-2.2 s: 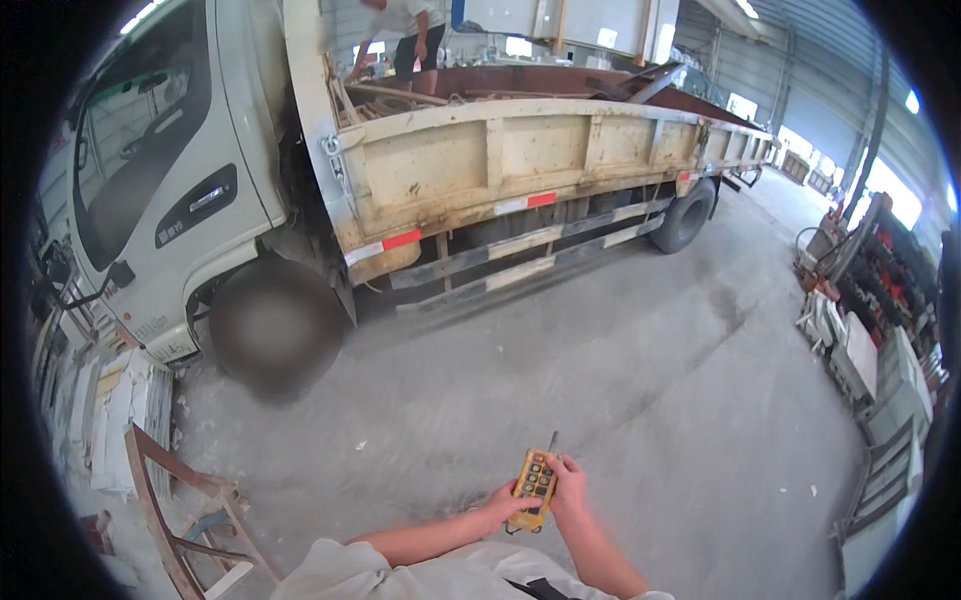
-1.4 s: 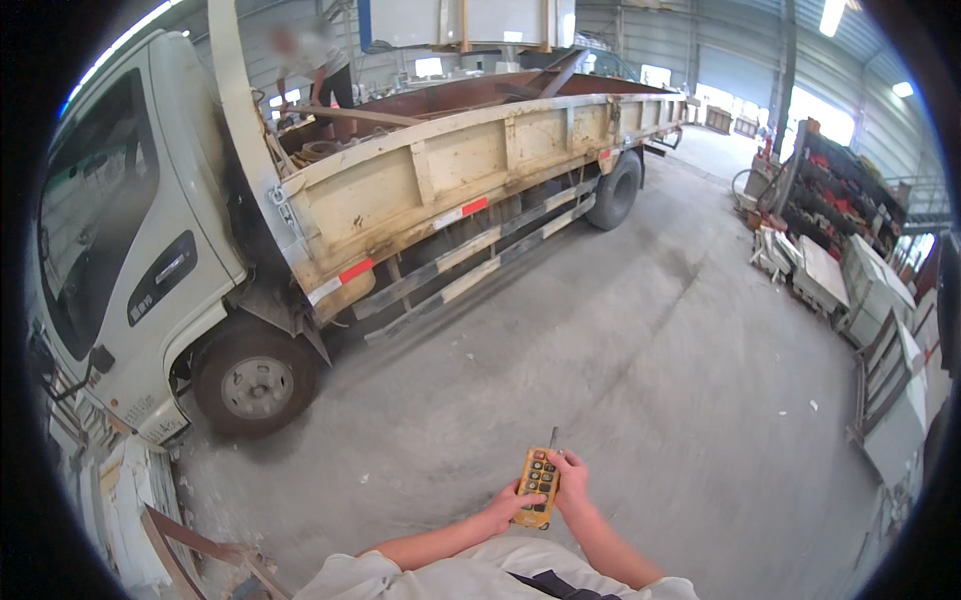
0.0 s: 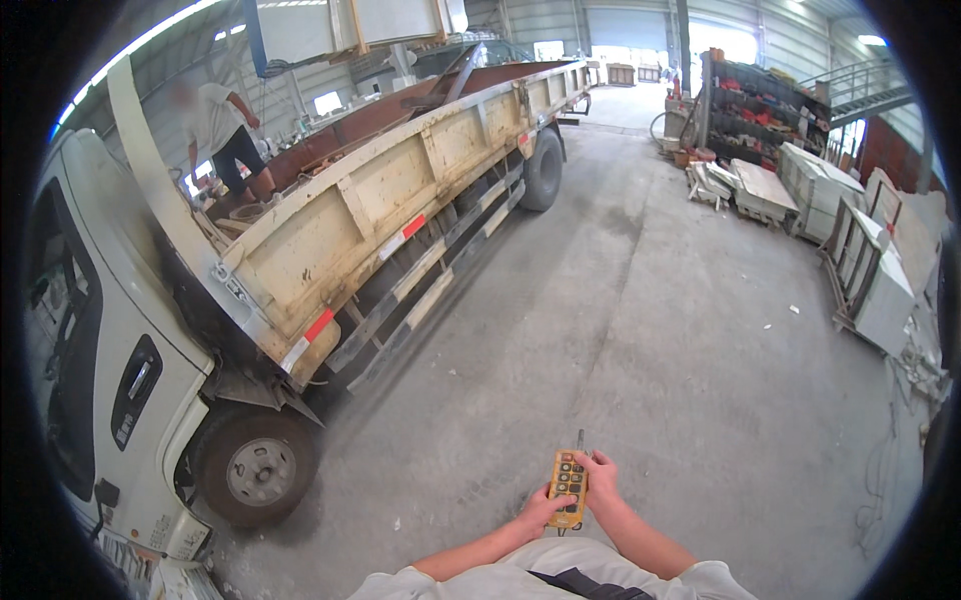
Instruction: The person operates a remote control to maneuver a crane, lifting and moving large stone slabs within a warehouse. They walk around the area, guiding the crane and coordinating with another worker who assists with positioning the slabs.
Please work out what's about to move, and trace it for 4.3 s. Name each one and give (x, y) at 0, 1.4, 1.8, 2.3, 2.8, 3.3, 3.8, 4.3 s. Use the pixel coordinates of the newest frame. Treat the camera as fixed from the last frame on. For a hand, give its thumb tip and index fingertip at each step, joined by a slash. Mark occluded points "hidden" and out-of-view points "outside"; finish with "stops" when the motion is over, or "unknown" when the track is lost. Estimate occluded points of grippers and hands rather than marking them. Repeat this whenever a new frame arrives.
yellow crane remote control: (568, 487) (587, 490) (597, 497) (599, 495) (599, 498) (579, 488) (585, 494) (596, 495)
left hand: (573, 498)/(570, 487) (585, 502)/(588, 491) (595, 507)/(595, 500) (602, 505)/(602, 498) (600, 507)/(600, 499) (577, 500)/(578, 485) (584, 505)/(583, 492) (596, 507)/(592, 495)
right hand: (579, 456)/(591, 450) (663, 504)/(662, 502) (668, 564)/(668, 565) (671, 557)/(676, 556) (668, 542)/(670, 544) (603, 473)/(591, 475) (608, 475)/(597, 471) (620, 477)/(611, 474)

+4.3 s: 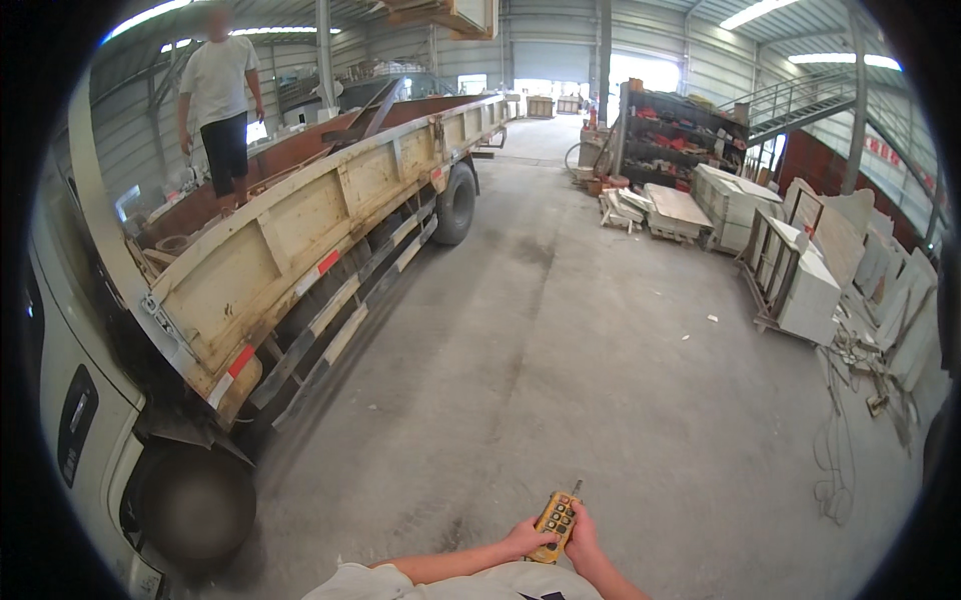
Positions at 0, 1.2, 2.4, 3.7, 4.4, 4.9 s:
yellow crane remote control: (554, 525) (553, 524) (480, 532) (524, 536) (569, 584) (599, 580)
left hand: (557, 537)/(550, 525) (556, 531)/(555, 524) (483, 543)/(481, 538) (521, 545)/(524, 539) (562, 593)/(567, 585) (595, 588)/(596, 579)
right hand: (574, 505)/(564, 503) (581, 506)/(565, 510) (601, 566)/(591, 579) outside outside outside

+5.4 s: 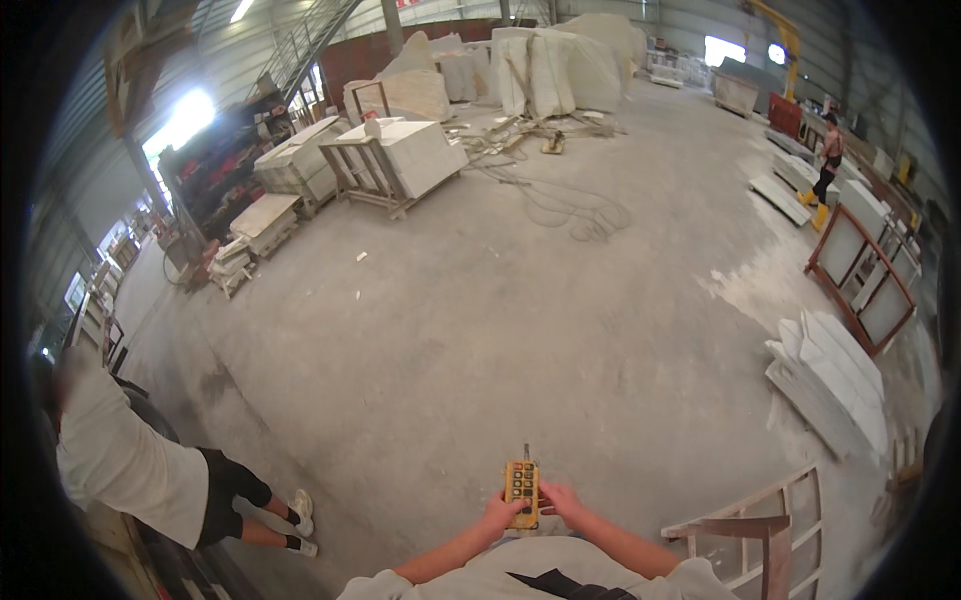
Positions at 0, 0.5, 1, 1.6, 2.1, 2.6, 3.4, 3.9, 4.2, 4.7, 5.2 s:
yellow crane remote control: (521, 493) (531, 488) (530, 495) (530, 496) (526, 496) (528, 492) (525, 489) (528, 490) (535, 491) (534, 492) (544, 490)

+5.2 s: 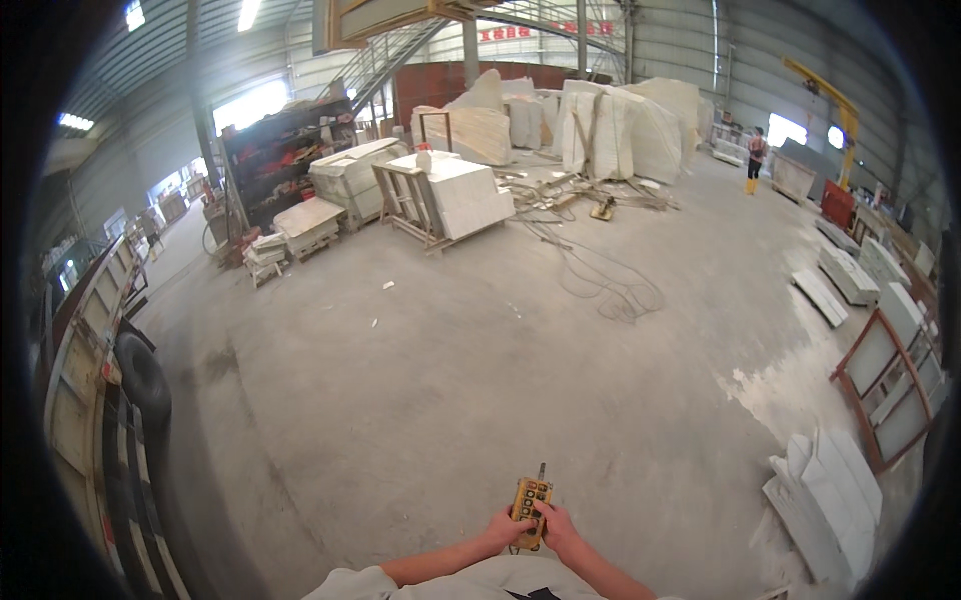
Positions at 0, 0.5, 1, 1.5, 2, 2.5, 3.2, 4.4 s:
yellow crane remote control: (529, 513) (531, 515) (532, 512) (527, 513) (530, 515) (542, 518) (585, 491) (646, 408)
left hand: (536, 521)/(525, 512) (537, 523)/(526, 515) (540, 521)/(526, 513) (537, 521)/(525, 513) (535, 525)/(527, 514) (548, 529)/(540, 519) (593, 497)/(581, 493) (653, 410)/(640, 411)
right hand: (537, 503)/(530, 503) (538, 505)/(531, 504) (540, 504)/(532, 503) (537, 504)/(528, 505) (537, 506)/(528, 508) (550, 510)/(540, 511) (594, 485)/(585, 486) (654, 399)/(646, 402)

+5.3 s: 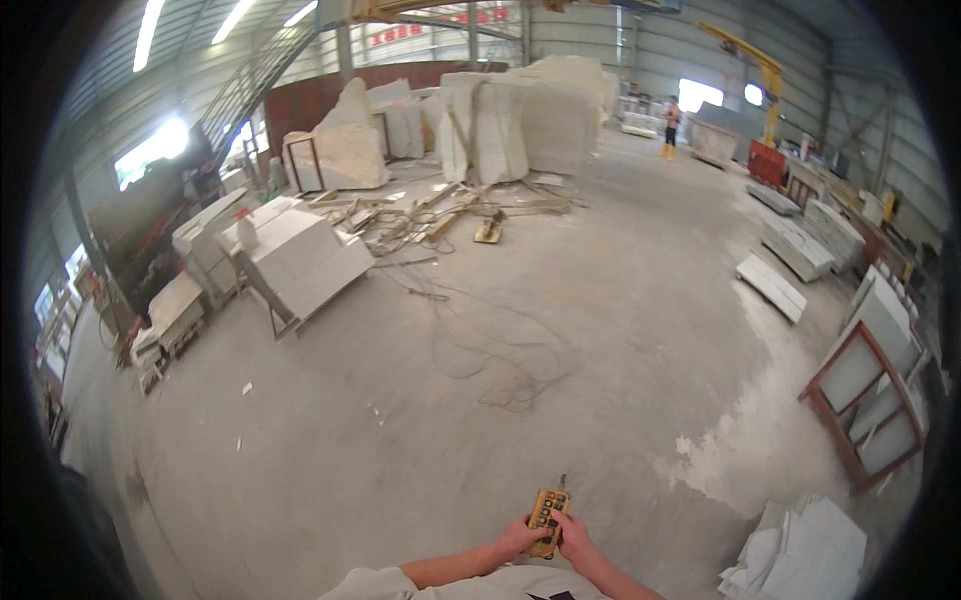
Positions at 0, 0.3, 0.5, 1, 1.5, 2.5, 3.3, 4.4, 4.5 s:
yellow crane remote control: (547, 522) (545, 517) (553, 501) (599, 448) (613, 403) (627, 302) (638, 284) (652, 242) (654, 237)
left hand: (552, 530)/(545, 523) (553, 521)/(546, 518) (561, 505)/(552, 501) (602, 452)/(592, 451) (619, 405)/(611, 407) (630, 306)/(615, 288) (643, 288)/(640, 275) (656, 244)/(654, 235) (658, 239)/(657, 230)
right hand: (557, 514)/(549, 513) (555, 508)/(548, 510) (561, 492)/(553, 496) (607, 437)/(598, 441) (621, 395)/(612, 400) (633, 295)/(626, 299) (639, 280)/(635, 285) (653, 239)/(650, 244) (656, 235)/(652, 239)

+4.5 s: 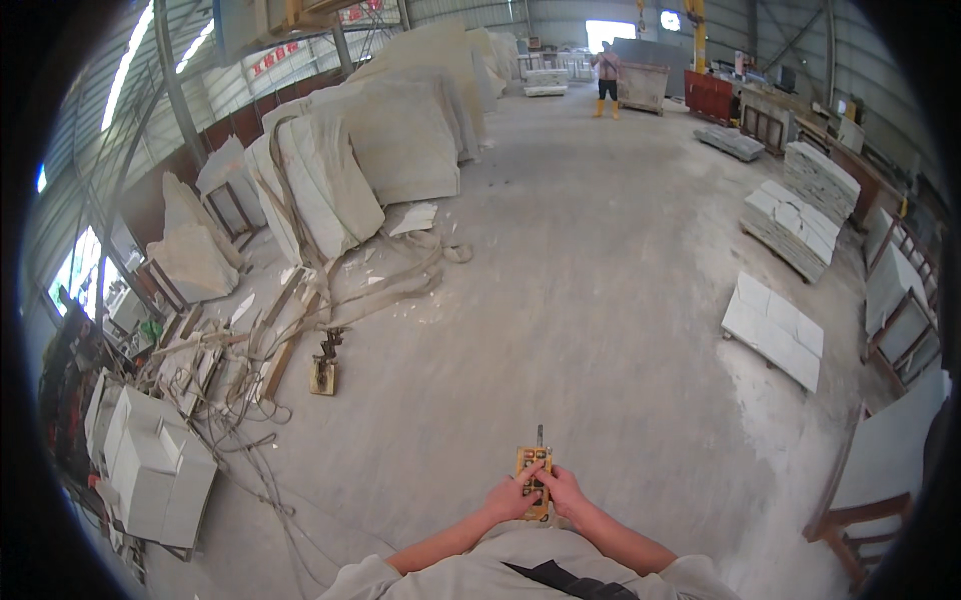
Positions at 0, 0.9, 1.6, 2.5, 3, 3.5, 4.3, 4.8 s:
yellow crane remote control: (533, 481) (581, 408) (582, 357) (607, 284) (605, 254) (608, 244) (623, 211) (615, 196)
left hand: (541, 495)/(540, 462) (585, 417)/(588, 389) (587, 362)/(589, 340) (612, 287)/(612, 272) (609, 255)/(611, 244) (612, 245)/(613, 234) (626, 210)/(627, 202) (616, 194)/(618, 187)
right hand: (539, 470)/(535, 470) (587, 397)/(582, 401) (587, 347)/(582, 353) (611, 277)/(607, 283) (609, 250)/(606, 255) (612, 239)/(608, 246) (626, 210)/(623, 215) (617, 195)/(615, 199)

